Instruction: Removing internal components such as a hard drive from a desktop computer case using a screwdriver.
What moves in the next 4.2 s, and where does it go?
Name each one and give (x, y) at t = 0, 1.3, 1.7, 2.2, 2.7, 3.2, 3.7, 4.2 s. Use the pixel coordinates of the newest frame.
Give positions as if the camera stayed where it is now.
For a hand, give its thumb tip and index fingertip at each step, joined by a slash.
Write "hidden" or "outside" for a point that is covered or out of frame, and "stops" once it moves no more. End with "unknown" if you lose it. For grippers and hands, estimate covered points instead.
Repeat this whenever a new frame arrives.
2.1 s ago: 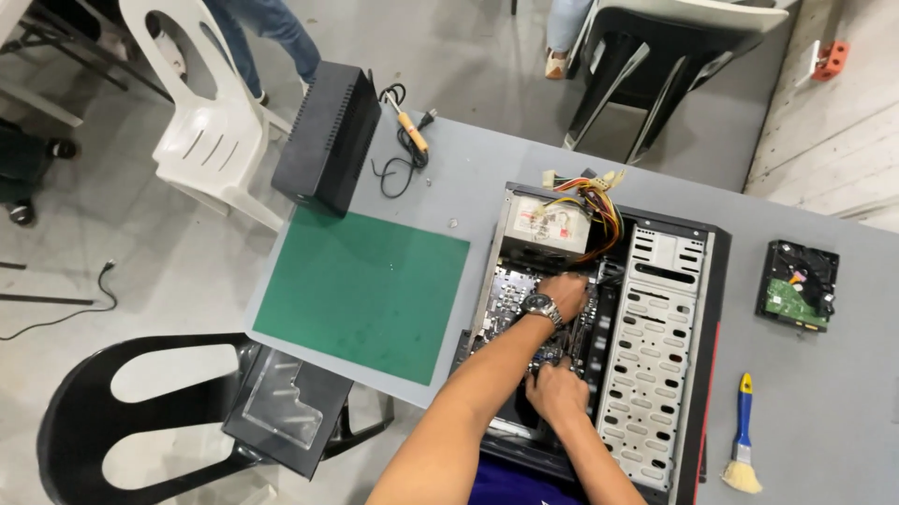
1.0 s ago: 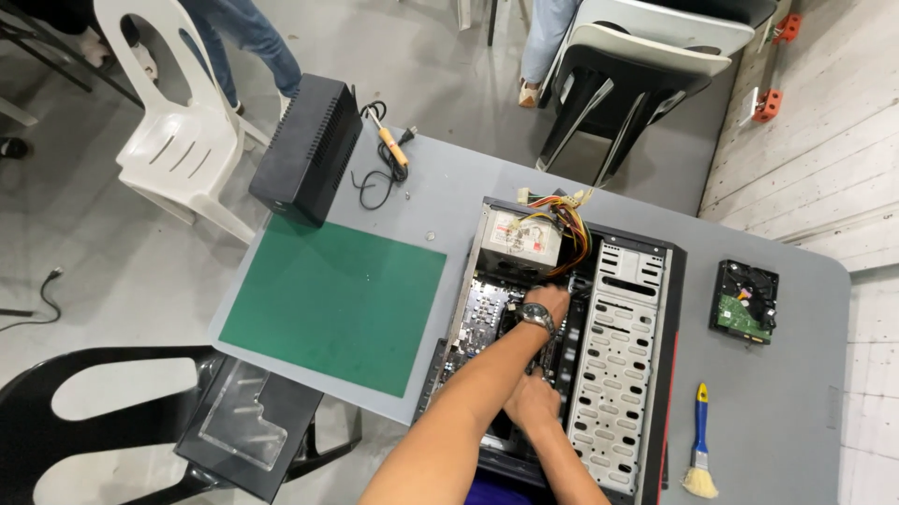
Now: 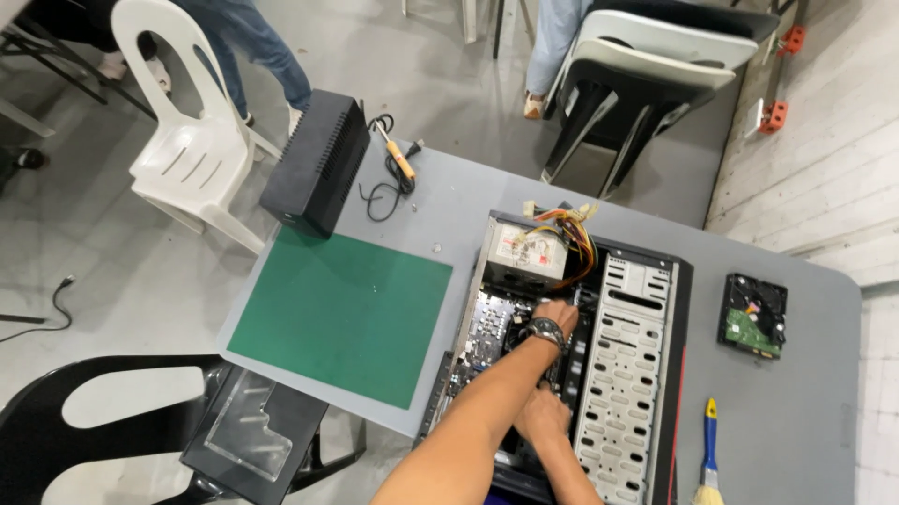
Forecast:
black RAM stick: hidden hidden hidden (435, 358) (383, 273) (373, 253) (365, 253) (365, 253)
left hand: (565, 316)/(566, 324) (574, 317)/(569, 296) (563, 307)/(566, 296) (422, 341)/(425, 344) (365, 356)/(324, 329) (373, 384)/(327, 338) (376, 382)/(329, 336) (417, 345)/(417, 342)
right hand: (514, 396)/(524, 391) (503, 435)/(522, 415) (508, 394)/(523, 389) (469, 377)/(461, 351) (402, 279)/(416, 276) (389, 257)/(395, 254) (388, 296)/(388, 257) (666, 370)/(690, 354)

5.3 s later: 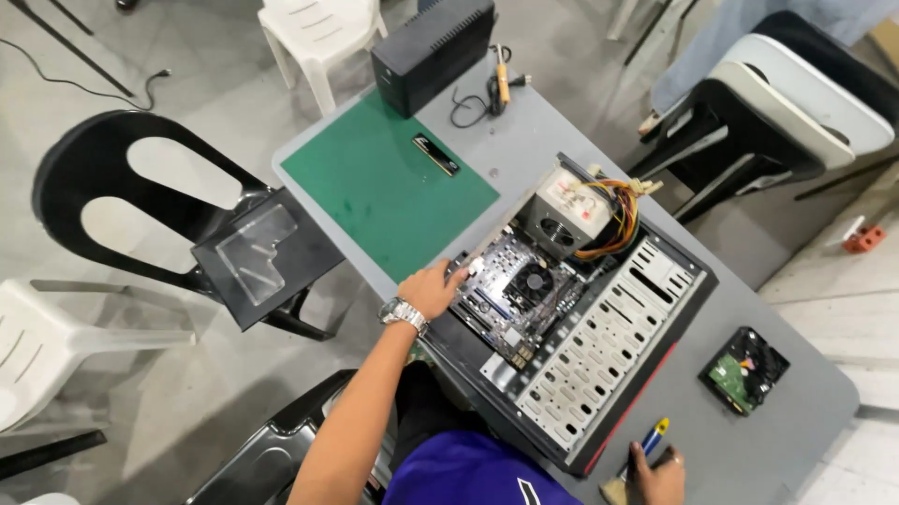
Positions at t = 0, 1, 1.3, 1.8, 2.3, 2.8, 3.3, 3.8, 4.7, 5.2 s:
open desktop computer case: (569, 311) (567, 306) (567, 306) (575, 310) (566, 305) (563, 300) (575, 305) (583, 310) (560, 289) (560, 289)
long screwdriver with dark handle: hidden hidden hidden hidden (707, 449) (708, 398) (734, 348) (416, 244) (446, 212) (450, 206)
left hand: (466, 268)/(450, 264) (464, 268)/(445, 264) (464, 270)/(446, 265) (466, 267)/(451, 264) (465, 266)/(450, 263) (465, 266)/(448, 264) (474, 282)/(456, 285) (483, 340)/(470, 325) (396, 192)/(406, 191) (405, 198)/(405, 176)
right hand: (634, 444)/(671, 449) (583, 438)/(608, 422) (586, 434)/(609, 421) (598, 435)/(597, 428) (728, 450)/(706, 422) (690, 391)/(693, 399) (719, 343)/(733, 334) (391, 252)/(393, 228) (420, 217)/(419, 196) (426, 212)/(431, 187)

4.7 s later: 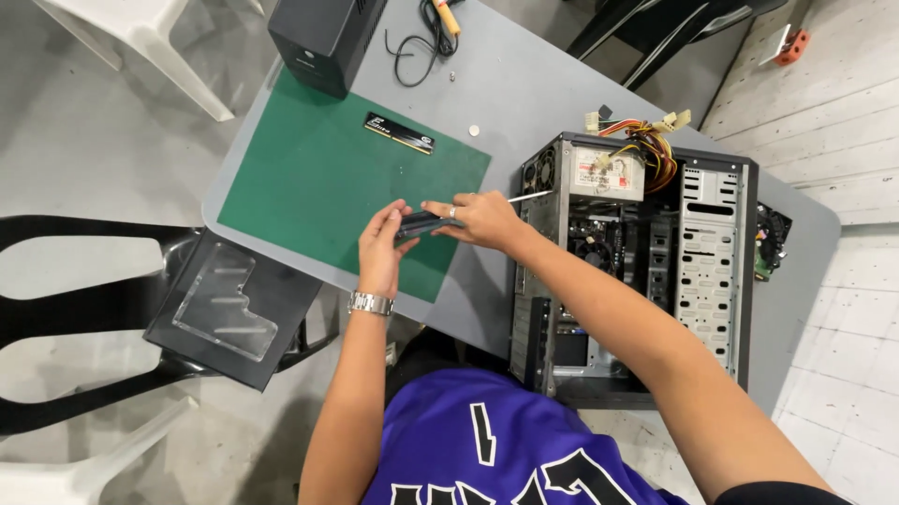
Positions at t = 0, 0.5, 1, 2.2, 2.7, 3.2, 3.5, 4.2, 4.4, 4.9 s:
open desktop computer case: (632, 267) (632, 267) (638, 283) (635, 284) (640, 290) (637, 287) (639, 290) (640, 283) (637, 280) (661, 315)
long screwdriver with dark handle: (461, 213) (460, 203) (464, 201) (451, 277) (453, 286) (454, 287) (452, 297) (458, 303) (455, 309) (453, 295)
left hand: (394, 212)/(400, 203) (404, 212)/(387, 182) (443, 211)/(423, 190) (399, 288)/(392, 266) (402, 294)/(399, 282) (410, 288)/(408, 297) (412, 308)/(403, 291) (410, 302)/(408, 305) (408, 303)/(406, 342) (398, 299)/(397, 298)
right hand: (434, 231)/(424, 207) (438, 222)/(431, 189) (538, 133)/(564, 130) (519, 197)/(531, 194) (516, 207)/(532, 203) (516, 215)/(530, 210) (514, 214)/(531, 210) (524, 219)/(525, 212) (523, 220)/(524, 212) (559, 287)/(602, 226)

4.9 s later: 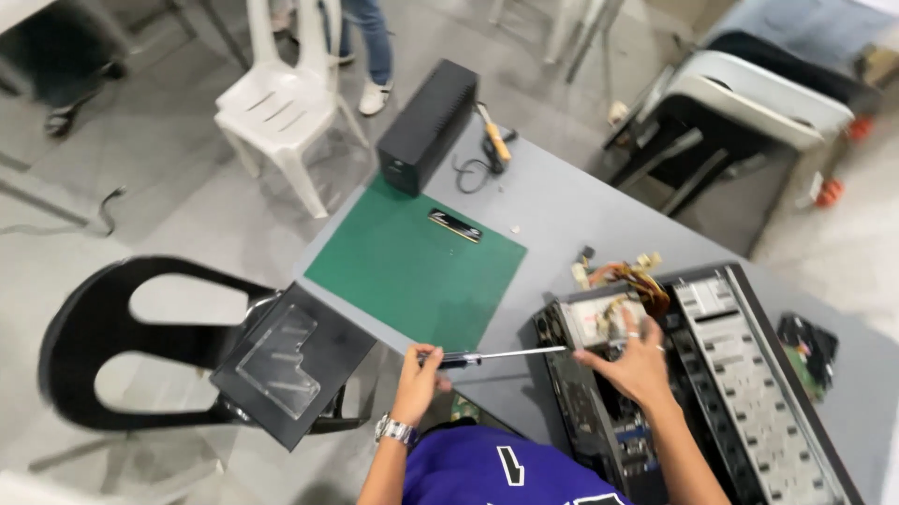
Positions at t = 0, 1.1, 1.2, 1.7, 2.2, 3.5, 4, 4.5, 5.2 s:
open desktop computer case: (681, 396) (687, 398) (687, 396) (683, 398) (665, 371) (658, 333) (669, 355) (665, 346) (674, 377)
long screwdriver with dark handle: (483, 356) (483, 344) (483, 349) (485, 361) (489, 363) (488, 354) (483, 352) (472, 358) (426, 346)
left hand: (435, 352)/(434, 353) (430, 335)/(425, 321) (429, 330)/(429, 346) (427, 347)/(437, 367) (436, 361)/(442, 347) (438, 349)/(442, 346) (437, 350)/(435, 343) (421, 342)/(424, 372) (376, 364)/(393, 379)
right hand: (578, 352)/(621, 307) (569, 362)/(614, 311) (571, 363)/(615, 311) (580, 388)/(612, 313) (573, 353)/(572, 350) (586, 336)/(589, 338) (580, 347)/(581, 339) (591, 334)/(576, 334) (570, 345)/(571, 350)

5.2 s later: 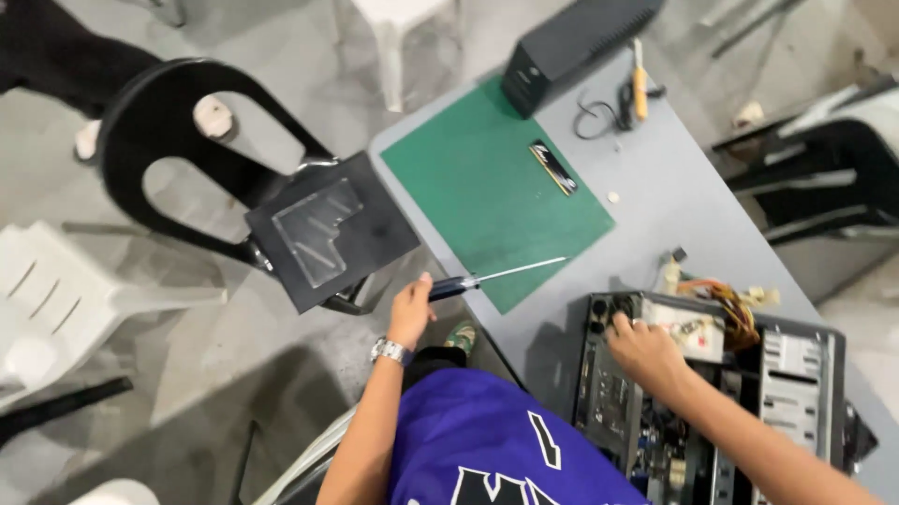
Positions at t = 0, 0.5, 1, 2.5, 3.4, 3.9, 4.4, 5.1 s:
open desktop computer case: (709, 410) (707, 433) (704, 426) (716, 424) (716, 424) (716, 424) (716, 424) (721, 430)
long screwdriver with dark handle: (480, 279) (498, 273) (492, 275) (505, 306) (515, 292) (518, 294) (521, 283) (525, 289)
left hand: (427, 277)/(435, 297) (458, 271)/(458, 290) (454, 277)/(452, 294) (463, 301)/(464, 303) (470, 282)/(472, 287) (471, 281)/(474, 288) (481, 283)/(480, 272) (490, 266)/(479, 290)
right hand: (625, 339)/(623, 343) (616, 339)/(618, 342) (602, 345)/(607, 350) (571, 301)/(561, 298) (583, 290)/(574, 288) (591, 290)/(579, 287) (589, 303)/(595, 293) (670, 278)/(666, 305)

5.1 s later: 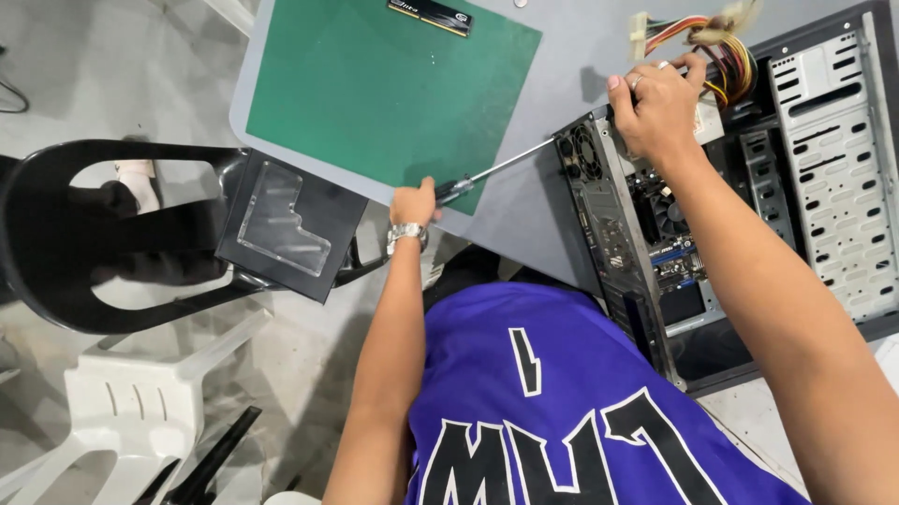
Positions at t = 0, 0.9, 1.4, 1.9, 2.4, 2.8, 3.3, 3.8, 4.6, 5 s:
open desktop computer case: (744, 210) (734, 207) (722, 204) (710, 208) (716, 211) (722, 209) (724, 213) (730, 211) (740, 211) (740, 211)
long screwdriver with dark handle: (475, 178) (470, 168) (469, 165) (474, 168) (469, 164) (470, 161) (471, 162) (473, 163) (474, 168) (474, 159)
left hand: (426, 177)/(430, 208) (406, 156)/(422, 192) (406, 161)/(414, 176) (412, 173)/(418, 168) (416, 174)/(402, 160) (412, 165)/(417, 171) (416, 166)/(414, 160) (410, 164)/(409, 158) (416, 181)/(422, 173) (412, 165)/(405, 151)
right hand: (615, 75)/(628, 107) (616, 72)/(623, 104) (613, 77)/(627, 103) (667, 59)/(682, 52) (585, 163)/(677, 64) (588, 160)/(670, 66) (583, 163)/(662, 71) (589, 166)/(667, 71) (532, 172)/(543, 158) (538, 136)/(537, 137)

